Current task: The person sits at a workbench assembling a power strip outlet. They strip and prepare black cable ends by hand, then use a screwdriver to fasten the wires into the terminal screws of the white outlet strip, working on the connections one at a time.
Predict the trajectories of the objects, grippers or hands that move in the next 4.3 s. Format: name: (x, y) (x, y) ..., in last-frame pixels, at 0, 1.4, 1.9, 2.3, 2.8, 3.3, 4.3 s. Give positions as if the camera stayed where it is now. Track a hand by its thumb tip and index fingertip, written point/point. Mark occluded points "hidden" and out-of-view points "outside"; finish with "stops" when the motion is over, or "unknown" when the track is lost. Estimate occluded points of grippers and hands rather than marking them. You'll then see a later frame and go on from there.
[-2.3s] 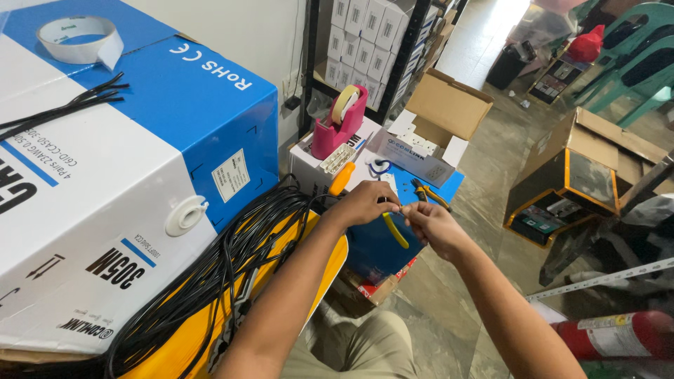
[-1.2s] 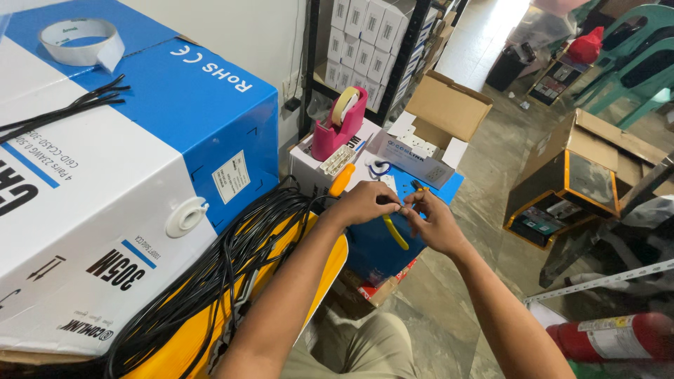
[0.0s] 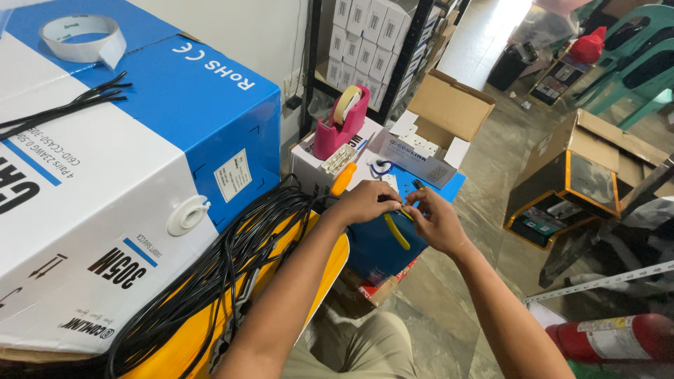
black cable: (394, 200) (393, 202) (392, 198) (383, 186) (386, 191) (388, 199) (388, 197)
left hand: (398, 208)/(399, 202) (396, 210)/(398, 203) (397, 207)/(397, 204) (394, 194)/(395, 191) (396, 197)/(397, 194) (397, 210)/(395, 204) (397, 204)/(397, 208)
right hand: (406, 209)/(410, 205) (403, 213)/(407, 212) (408, 202)/(410, 203) (411, 196)/(409, 189) (399, 209)/(403, 203) (403, 216)/(407, 213) (406, 206)/(408, 205)

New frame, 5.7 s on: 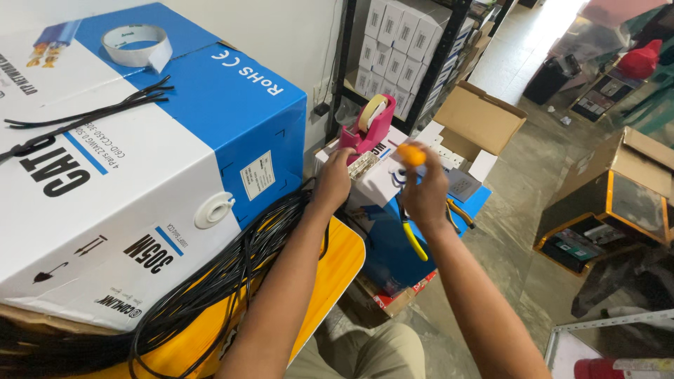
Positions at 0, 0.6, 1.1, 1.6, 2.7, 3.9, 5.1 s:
orange-handled screwdriver: (409, 155) (441, 154) (445, 165) (421, 191) (386, 197) (400, 198) (444, 204)
white outlet strip: (361, 165) (361, 165) (361, 165) (361, 165) (371, 164) (394, 161) (369, 150)
black cable: (343, 211) (346, 209) (341, 206) (344, 197) (361, 205) (362, 215) (354, 211)
left hand: (345, 162)/(353, 150) (360, 183)/(363, 168) (358, 165)/(363, 161) (359, 161)/(359, 148) (373, 171)/(370, 172) (382, 177)/(370, 169) (369, 167)/(361, 153)
right hand: (407, 163)/(417, 149) (462, 149)/(480, 143) (467, 162)/(484, 157) (402, 170)/(410, 173) (374, 182)/(375, 181) (407, 164)/(404, 165) (479, 214)/(484, 212)

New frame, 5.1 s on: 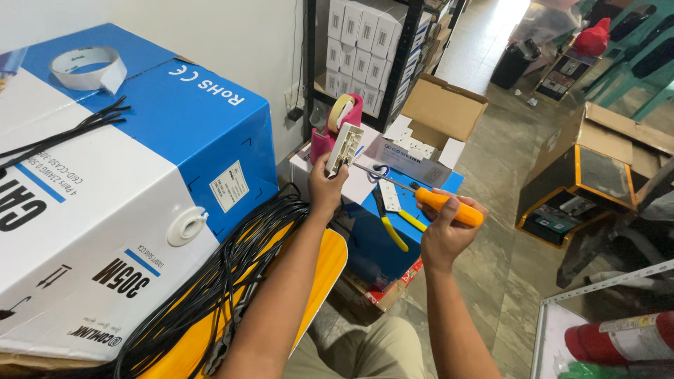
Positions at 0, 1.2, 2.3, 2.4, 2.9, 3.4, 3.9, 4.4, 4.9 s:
orange-handled screwdriver: (421, 195) (413, 194) (403, 211) (402, 211) (403, 209) (400, 209) (396, 208) (392, 204) (391, 205)
right hand: (455, 200)/(460, 198) (432, 204)/(447, 198) (413, 231)/(436, 227) (413, 230)/(436, 226) (417, 227)/(439, 222) (408, 229)/(431, 219) (410, 227)/(431, 221) (410, 232)/(428, 220) (411, 224)/(426, 229)

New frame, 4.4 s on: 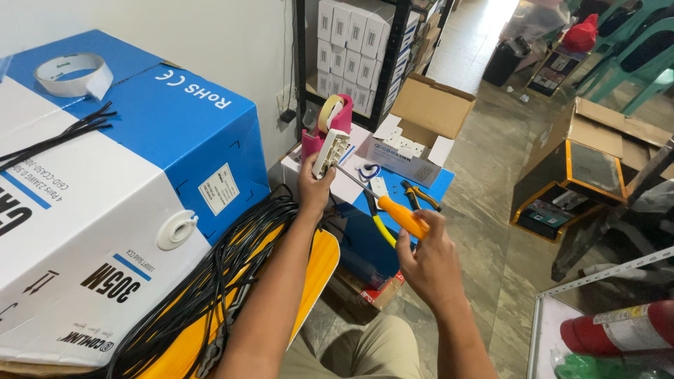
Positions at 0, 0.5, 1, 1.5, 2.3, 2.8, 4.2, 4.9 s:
right hand: (402, 230)/(420, 217) (403, 222)/(419, 227) (403, 226)/(423, 216) (399, 231)/(415, 220) (403, 228)/(415, 220) (406, 216)/(424, 216) (402, 217)/(431, 200) (400, 212)/(423, 211)

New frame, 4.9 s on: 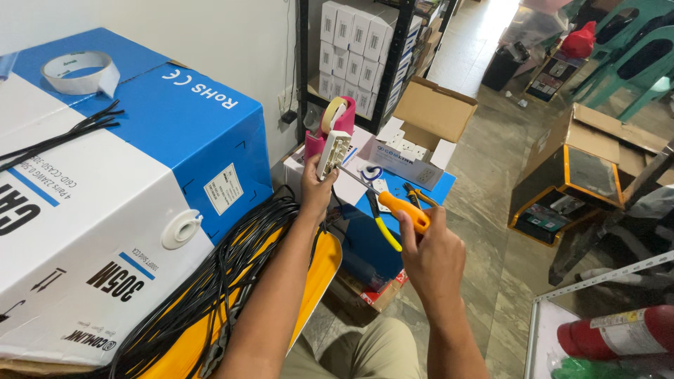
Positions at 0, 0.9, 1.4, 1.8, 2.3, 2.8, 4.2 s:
orange-handled screwdriver: (385, 198) (382, 199) (390, 194) (381, 198) (366, 199) (368, 201) (370, 204)
white outlet strip: (333, 155) (334, 156) (338, 154) (331, 149) (341, 145) (351, 149) (356, 149)
black cable: (337, 201) (337, 202) (338, 202) (335, 199) (340, 194) (344, 198) (352, 197)
left hand: (338, 171)/(327, 154) (338, 172)/(329, 156) (342, 172)/(334, 157) (330, 160)/(333, 151) (336, 164)/(336, 150) (346, 169)/(351, 160) (353, 169)/(343, 153)
right hand: (400, 215)/(423, 214) (395, 220)/(417, 212) (406, 213)/(429, 206) (360, 163)/(366, 167) (341, 166)/(347, 168) (349, 170)/(351, 167) (352, 171)/(357, 176)

